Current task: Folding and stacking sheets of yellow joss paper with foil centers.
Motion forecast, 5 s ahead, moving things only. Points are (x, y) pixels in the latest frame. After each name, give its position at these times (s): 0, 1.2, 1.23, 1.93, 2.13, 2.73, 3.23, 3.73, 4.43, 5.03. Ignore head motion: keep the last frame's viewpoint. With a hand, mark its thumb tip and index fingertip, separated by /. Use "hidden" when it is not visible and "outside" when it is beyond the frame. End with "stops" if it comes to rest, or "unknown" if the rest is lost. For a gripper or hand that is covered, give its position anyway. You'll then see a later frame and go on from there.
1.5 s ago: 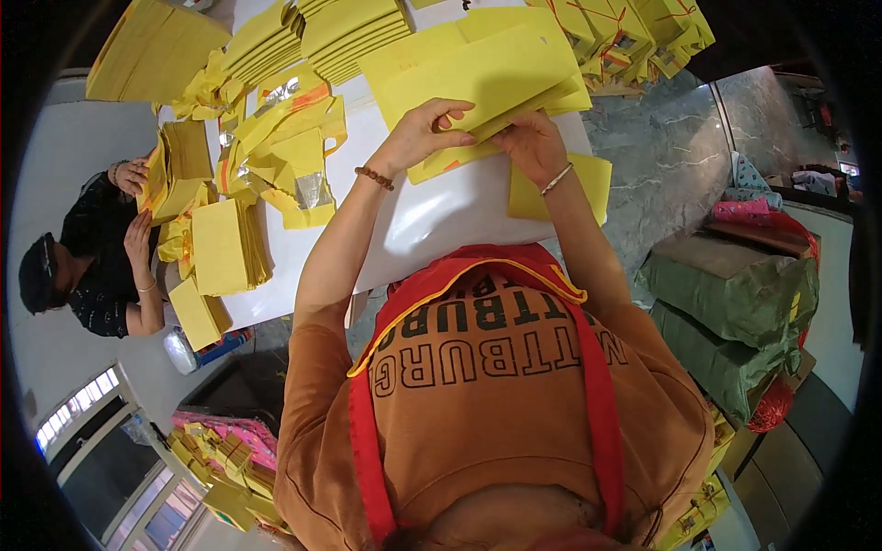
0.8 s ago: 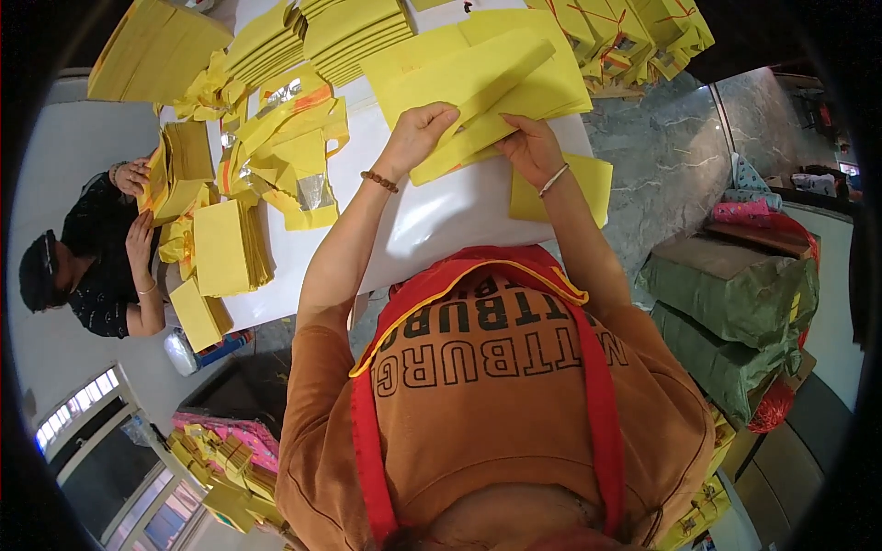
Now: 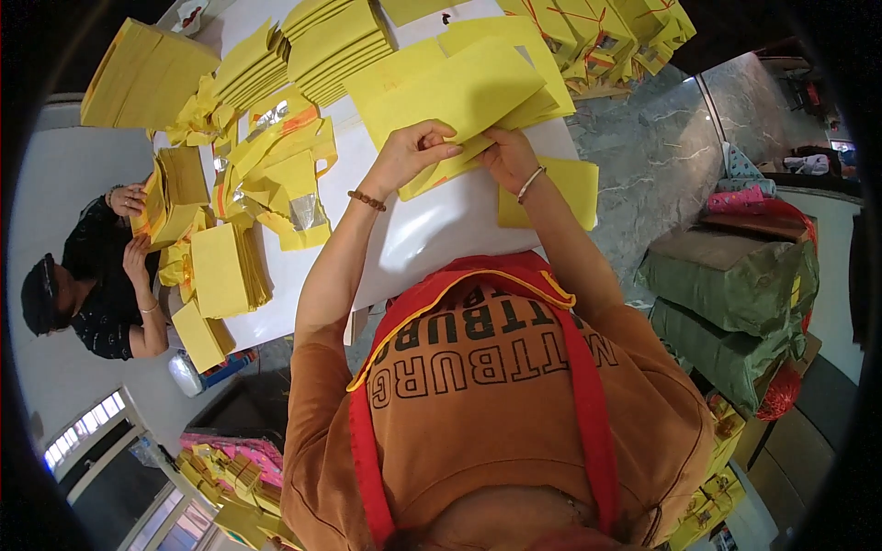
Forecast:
stack of plain-backed yellow joss sheets: (462, 103) (443, 99) (444, 99) (445, 97) (446, 97) (447, 97) (444, 96) (444, 98) (446, 105) (444, 107)
left hand: (456, 149)/(452, 143) (505, 118)/(502, 103) (502, 115)/(500, 103) (510, 135)/(503, 105) (509, 134)/(504, 106) (504, 132)/(502, 111) (491, 119)/(494, 120) (503, 134)/(499, 124) (476, 122)/(477, 121) (480, 141)/(477, 138)
right hand: (484, 122)/(473, 112) (475, 130)/(475, 110) (475, 130)/(476, 110) (475, 135)/(471, 126) (475, 136)/(471, 127) (473, 135)/(472, 122) (473, 135)/(473, 116) (475, 135)/(472, 120) (484, 131)/(482, 111) (502, 122)/(537, 100)

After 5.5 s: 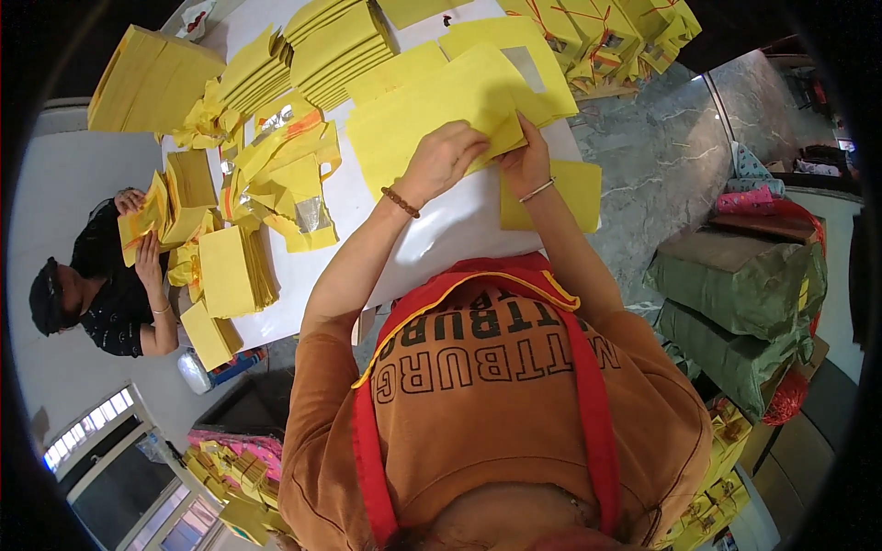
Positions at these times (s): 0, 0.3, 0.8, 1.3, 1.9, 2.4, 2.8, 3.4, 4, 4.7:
stack of plain-backed yellow joss sheets: (438, 110) (439, 111) (469, 122) (519, 162) (551, 157) (576, 153) (449, 167) (416, 164) (387, 150) (389, 129)
whole yellow sheet with foil center: hidden (486, 124) (407, 112) (429, 30) (516, 80) (516, 67) stops
left hand: (484, 150)/(485, 139) (489, 139)/(487, 121) (394, 84)/(396, 80) outside (465, 38)/(459, 22) (498, 58)/(524, 57) (403, 196)/(393, 138) (432, 213)/(378, 168) (400, 208)/(395, 159) (387, 183)/(387, 152)
right hand: (524, 113)/(507, 106) (511, 115)/(505, 104) (498, 123)/(500, 107) (598, 173)/(598, 133) unknown

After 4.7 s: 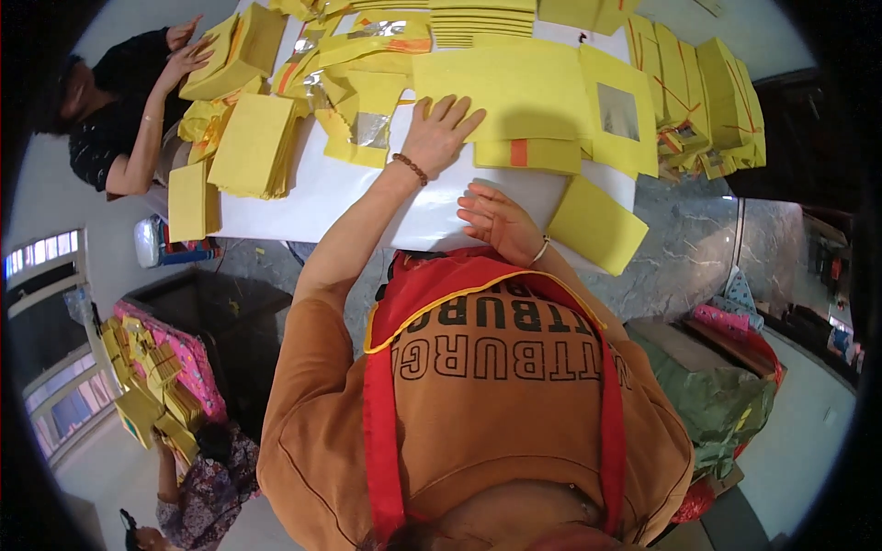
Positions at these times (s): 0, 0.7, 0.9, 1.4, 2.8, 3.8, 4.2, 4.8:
large torn yellow sheet with foil and orange print: (365, 117) (361, 118) (361, 131) (383, 183) (372, 186) (367, 186) (370, 179) (411, 191)
small torn yellow piece with foil: hidden hidden hidden hidden (403, 36) (373, 44) (345, 53) (358, 132)
bunch of torn yellow paper scraps: (358, 48) (358, 48) (358, 48) (358, 48) (319, 7) hidden hidden hidden
left hand: (462, 139)/(482, 112) (369, 164)/(365, 144) (350, 172)/(349, 164) (342, 153)/(351, 144) outside (405, 47)/(411, 37) (334, 42)/(324, 13) (353, 108)/(365, 83)
right hand: (482, 200)/(469, 189) (455, 204)/(447, 195) (437, 199)/(429, 190) (390, 187)/(384, 182) (383, 204)/(375, 197) (382, 200)/(373, 199) (384, 184)/(375, 177) (428, 200)/(423, 174)

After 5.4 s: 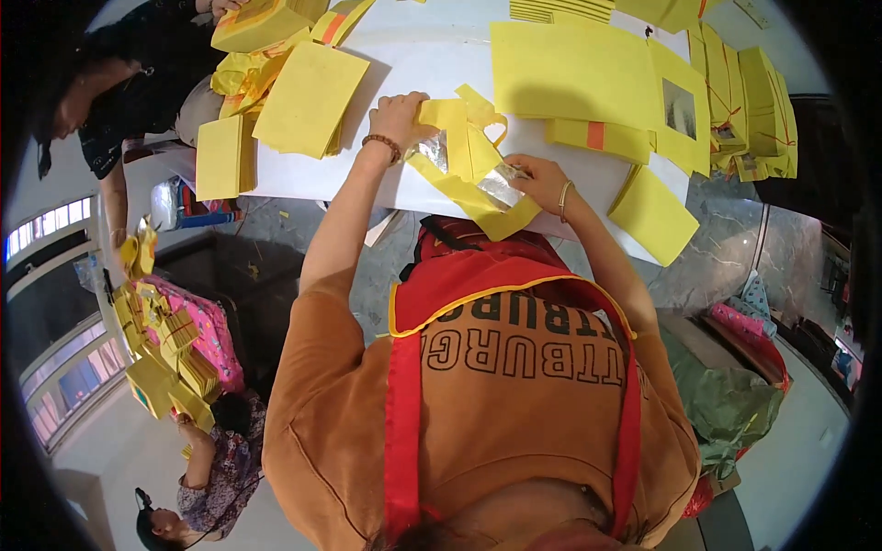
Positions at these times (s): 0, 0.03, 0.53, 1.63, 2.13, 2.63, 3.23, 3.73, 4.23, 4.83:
large torn yellow sheet with foil and orange print: (480, 168) (479, 169) (495, 164) (509, 141) (492, 122) (496, 163) (543, 113) (542, 83) (508, 80) (528, 173)
small torn yellow piece with foil: (434, 135) (434, 136) (426, 117) (395, 150) stops
left hand: (429, 130)/(419, 98) (429, 132)/(420, 102) (416, 116)/(412, 101) (466, 101)/(474, 105) (441, 71)/(453, 71) (515, 122)/(532, 112) (521, 109)/(528, 80) (497, 76)/(490, 45) (470, 58)/(448, 24) (481, 191)/(483, 173)
right hand: (513, 185)/(504, 162) (514, 185)/(505, 163) (553, 185)/(548, 170) (573, 173)/(576, 167) (498, 221)/(493, 188) (584, 111)/(535, 91) (592, 120)/(579, 81) (590, 112)/(576, 103) (577, 103)/(565, 93) (564, 147)/(535, 131)

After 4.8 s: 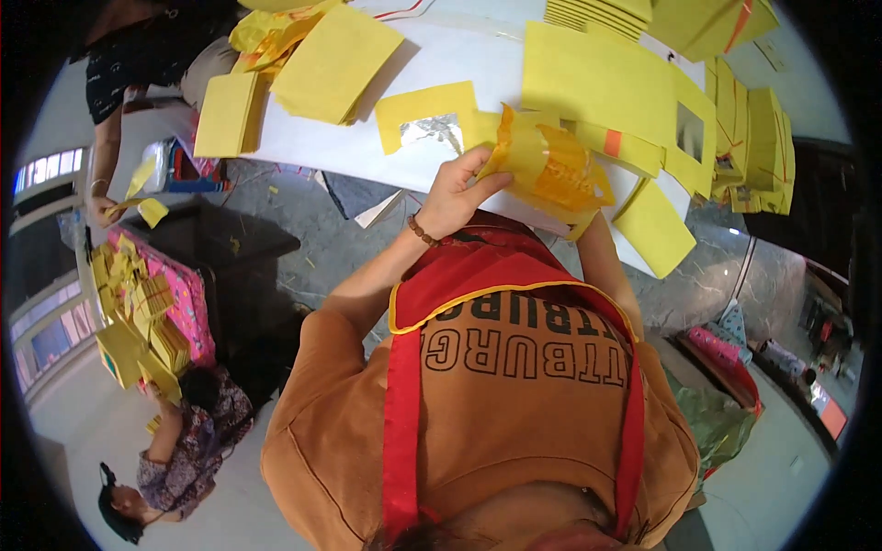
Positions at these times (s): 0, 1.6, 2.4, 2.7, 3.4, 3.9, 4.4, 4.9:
large torn yellow sheet with foil and orange print: (544, 168) (393, 151) (431, 148) (448, 130) (474, 91) (477, 105) (641, 132) (505, 145)
small torn yellow piece with foil: (427, 120) (446, 85) (468, 169) (468, 169) (468, 169) (468, 169) (479, 128) (432, 138)
left hand: (500, 178)/(503, 161) (343, 142)/(317, 90) (398, 151)/(375, 112) (417, 122)/(385, 68) (426, 104)/(417, 72) (417, 64)/(427, 50) (473, 116)/(459, 80) (404, 131)/(400, 122)
right hand: (579, 149)/(552, 130) (475, 132)/(481, 115) (492, 154)/(497, 130) (488, 137)/(524, 93) (511, 124)/(515, 80) (516, 126)/(500, 101) (644, 164)/(646, 140) (523, 166)/(515, 144)

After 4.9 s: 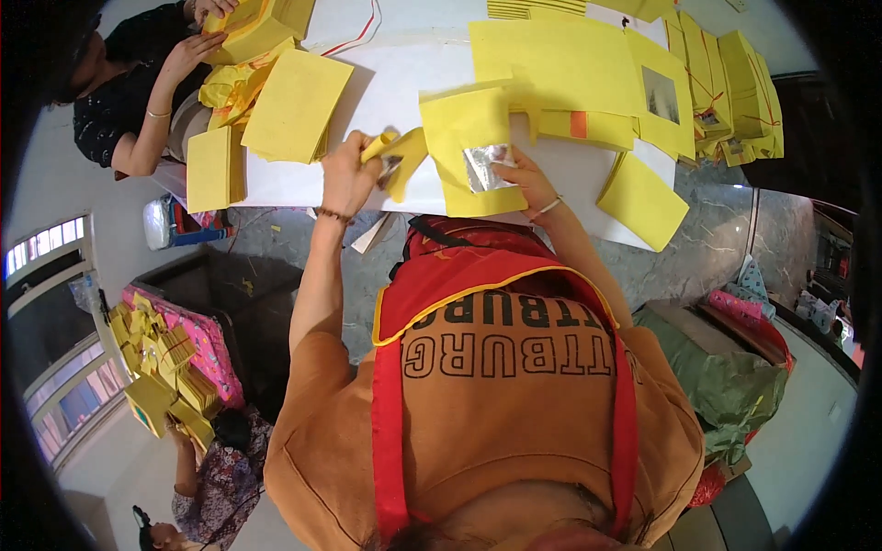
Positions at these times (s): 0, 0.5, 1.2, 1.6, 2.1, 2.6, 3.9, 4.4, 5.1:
stack of plain-backed yellow joss sheets: (557, 66) (557, 66) (557, 66) (557, 66) (557, 66) (543, 71) (571, 72) (584, 74) (576, 114)
large torn yellow sheet with foil and orange print: (474, 149) (444, 157) (519, 169) (515, 110) (417, 81) (396, 68) (488, 79) (500, 71) (459, 99)
small torn yellow piece with foil: (394, 160) (358, 181) (410, 150) (443, 131) (446, 149) stops
left hand: (374, 156)/(368, 148) (328, 171)/(335, 119) (388, 142)/(378, 116) (426, 101)/(413, 78) (380, 93)/(353, 66) (360, 79)/(347, 55) (469, 79)/(474, 69) (479, 72)/(483, 61) (434, 70)/(437, 61)
right hand: (495, 166)/(485, 146) (465, 171)/(451, 153) (554, 185)/(539, 163) (544, 143)/(541, 114) (573, 97)/(584, 79) (589, 103)/(618, 76) (614, 93)/(621, 84) (619, 94)/(623, 82) (635, 140)/(634, 131)

